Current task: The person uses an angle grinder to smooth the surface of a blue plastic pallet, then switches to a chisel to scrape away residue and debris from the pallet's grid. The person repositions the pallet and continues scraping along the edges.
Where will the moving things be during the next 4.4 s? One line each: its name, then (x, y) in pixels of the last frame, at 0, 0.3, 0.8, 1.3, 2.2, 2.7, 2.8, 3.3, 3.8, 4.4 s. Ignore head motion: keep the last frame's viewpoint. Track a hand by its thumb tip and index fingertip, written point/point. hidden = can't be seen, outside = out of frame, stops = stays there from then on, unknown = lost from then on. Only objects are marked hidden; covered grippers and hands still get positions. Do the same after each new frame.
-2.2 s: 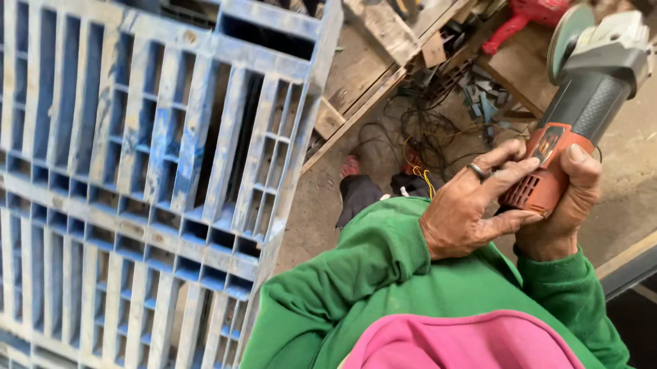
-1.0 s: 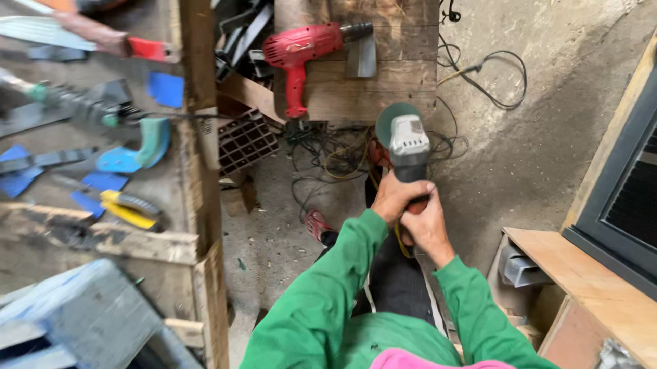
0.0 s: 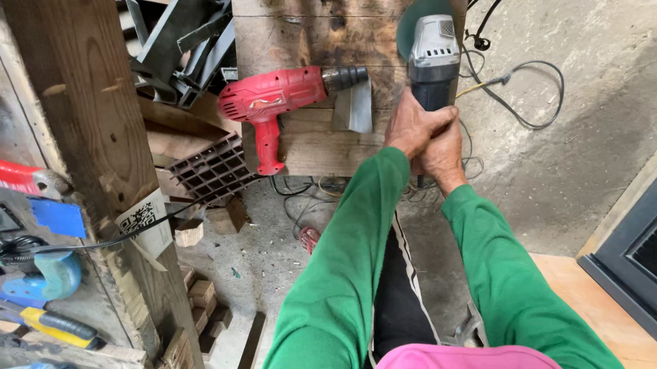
orange and black angle grinder: (433, 84) (434, 83) (431, 83) (415, 73) (386, 119) (351, 166) (351, 166) (351, 166) hidden hidden
red-handled scraping knife: (16, 176) (16, 176) (16, 176) (16, 176) (16, 176) outside outside outside outside outside
left hand: (454, 114)/(422, 94) (454, 114)/(421, 95) (451, 111)/(420, 96) (433, 159)/(403, 127) (25, 289)/outside (33, 163)/(18, 191) (31, 166)/(25, 196) outside outside outside
right hand: (410, 124)/(432, 112) (406, 128)/(433, 115) (406, 127)/(432, 113) (404, 111)/(428, 95) (383, 168)/(411, 131) (190, 264)/(174, 248) (175, 279)/(159, 262) outside outside outside

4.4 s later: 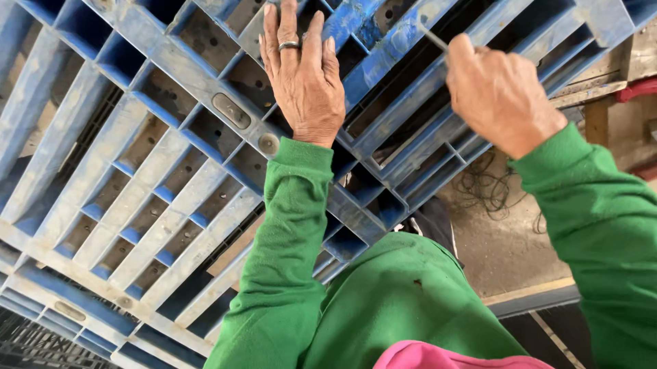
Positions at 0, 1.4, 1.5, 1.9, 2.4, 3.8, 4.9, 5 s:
red-handled scraping knife: (439, 43) (394, 16) (390, 22) (374, 44) (405, 21) (395, 75) (437, 32) (399, 79)
left hand: (328, 43)/(317, 19) (304, 30)/(292, 4) (302, 33)/(288, 6) (304, 33)/(290, 6) (306, 35)/(291, 10) (303, 35)/(299, 17) (306, 31)/(302, 14) (304, 37)/(299, 17)
right hand: (445, 62)/(464, 62) (434, 14)/(444, 4) (424, 23)/(435, 13) (409, 43)/(424, 39) (439, 50)/(451, 57) (418, 104)/(427, 98) (442, 74)/(456, 79) (429, 99)/(439, 100)

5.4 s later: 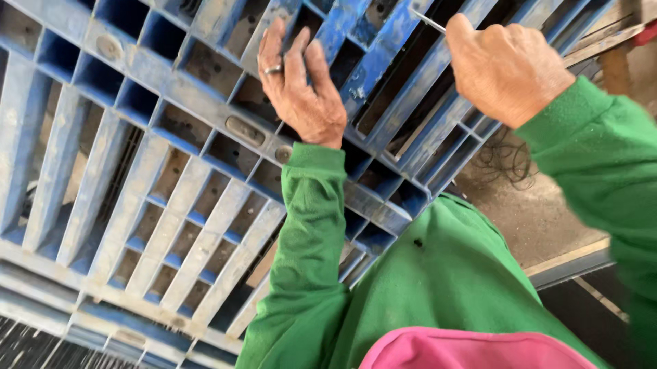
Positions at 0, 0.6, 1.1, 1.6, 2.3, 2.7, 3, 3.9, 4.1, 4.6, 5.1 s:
red-handled scraping knife: (433, 24) (429, 20) (415, 72) (420, 50) (420, 16) (397, 82) (396, 93) (621, 111) outside (538, 52) (493, 41)
left hand: (314, 48)/(305, 33) (314, 48)/(306, 34) (310, 45)/(302, 32) (311, 42)/(304, 31) (306, 41)/(299, 27) (307, 40)/(301, 25) (305, 39)/(300, 25) (404, 69)/(348, 13) (410, 49)/(364, 4) (490, 55)/outside (451, 34)/(453, 16)
right hand: (461, 54)/(471, 56) (456, 48)/(468, 56) (457, 90)/(460, 84) (451, 65)/(459, 70) (440, 70)/(445, 64) (438, 86)/(441, 79) (438, 100)/(442, 91) outside outside (484, 3)/(458, 22) (494, 66)/(478, 14)

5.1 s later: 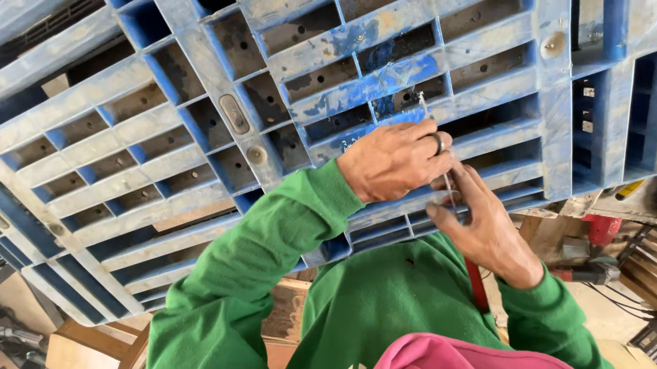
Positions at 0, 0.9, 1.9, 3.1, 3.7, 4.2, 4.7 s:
red-handled scraping knife: (452, 195) (426, 187) (448, 190) (436, 187) (449, 176) (489, 147) (504, 160)
left hand: (430, 170)/(439, 160) (419, 187)/(425, 160) (426, 193)/(426, 164) (441, 178)/(437, 151) (449, 170)/(437, 144) (475, 150)/(467, 124) (480, 157)/(475, 133)
right hand: (442, 210)/(457, 165) (433, 219)/(424, 184) (448, 214)/(432, 178) (453, 215)/(435, 177) (477, 200)/(452, 166) (532, 176)/(505, 148) (544, 190)/(511, 161)

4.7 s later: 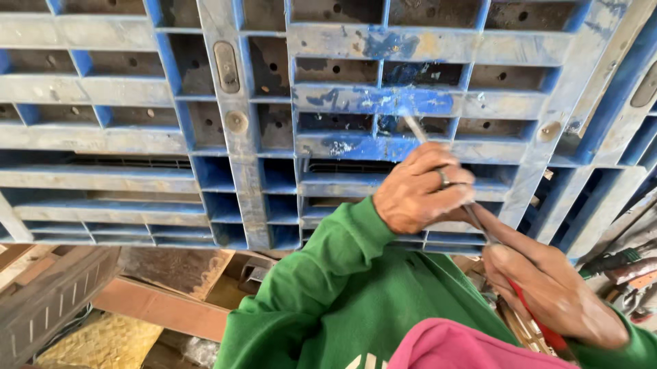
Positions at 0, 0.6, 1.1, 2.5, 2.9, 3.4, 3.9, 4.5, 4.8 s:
red-handled scraping knife: (476, 219) (401, 206) (442, 211) (433, 221) (441, 221) (505, 175) (497, 160) (518, 168) (516, 151)
left hand: (461, 212)/(468, 191) (409, 209)/(418, 166) (421, 196)/(433, 176) (435, 210)/(444, 192) (425, 210)/(436, 195) (493, 181)/(489, 163) (492, 167)/(487, 150) (490, 159)/(500, 127) (479, 145)/(492, 108)
right hand: (495, 255)/(476, 217) (416, 255)/(405, 208) (442, 248)/(432, 197) (436, 248)/(427, 208) (439, 247)/(428, 206) (521, 221)/(512, 178) (550, 193)/(519, 158) (587, 222)/(527, 189) (577, 214)/(538, 178)

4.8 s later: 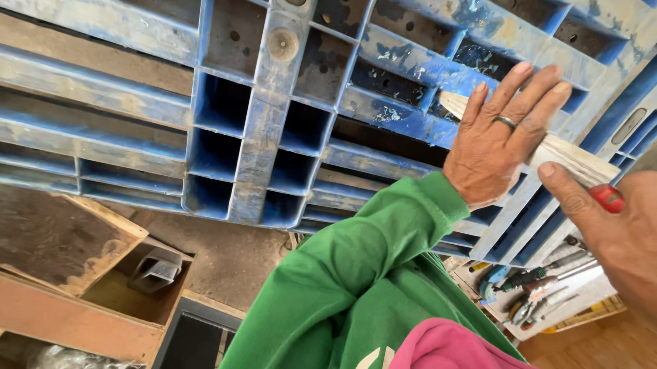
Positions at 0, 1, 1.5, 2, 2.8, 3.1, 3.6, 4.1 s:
red-handled scraping knife: (549, 153) (563, 170) (576, 163) (496, 201) (504, 203) (562, 169) (567, 161) (534, 111)
left hand: (520, 140)/(546, 104) (529, 152)/(579, 103) (547, 142)/(589, 103) (487, 210)/(488, 182) (518, 208)/(508, 184) (564, 174)/(594, 144) (453, 94)/(462, 63) outside
right hand: (584, 219)/(559, 182) (592, 236)/(557, 198) (587, 238)/(577, 194) (508, 233)/(495, 198) (513, 246)/(497, 203) (549, 210)/(546, 189) (572, 175)/(552, 164) (544, 123)/(551, 124)

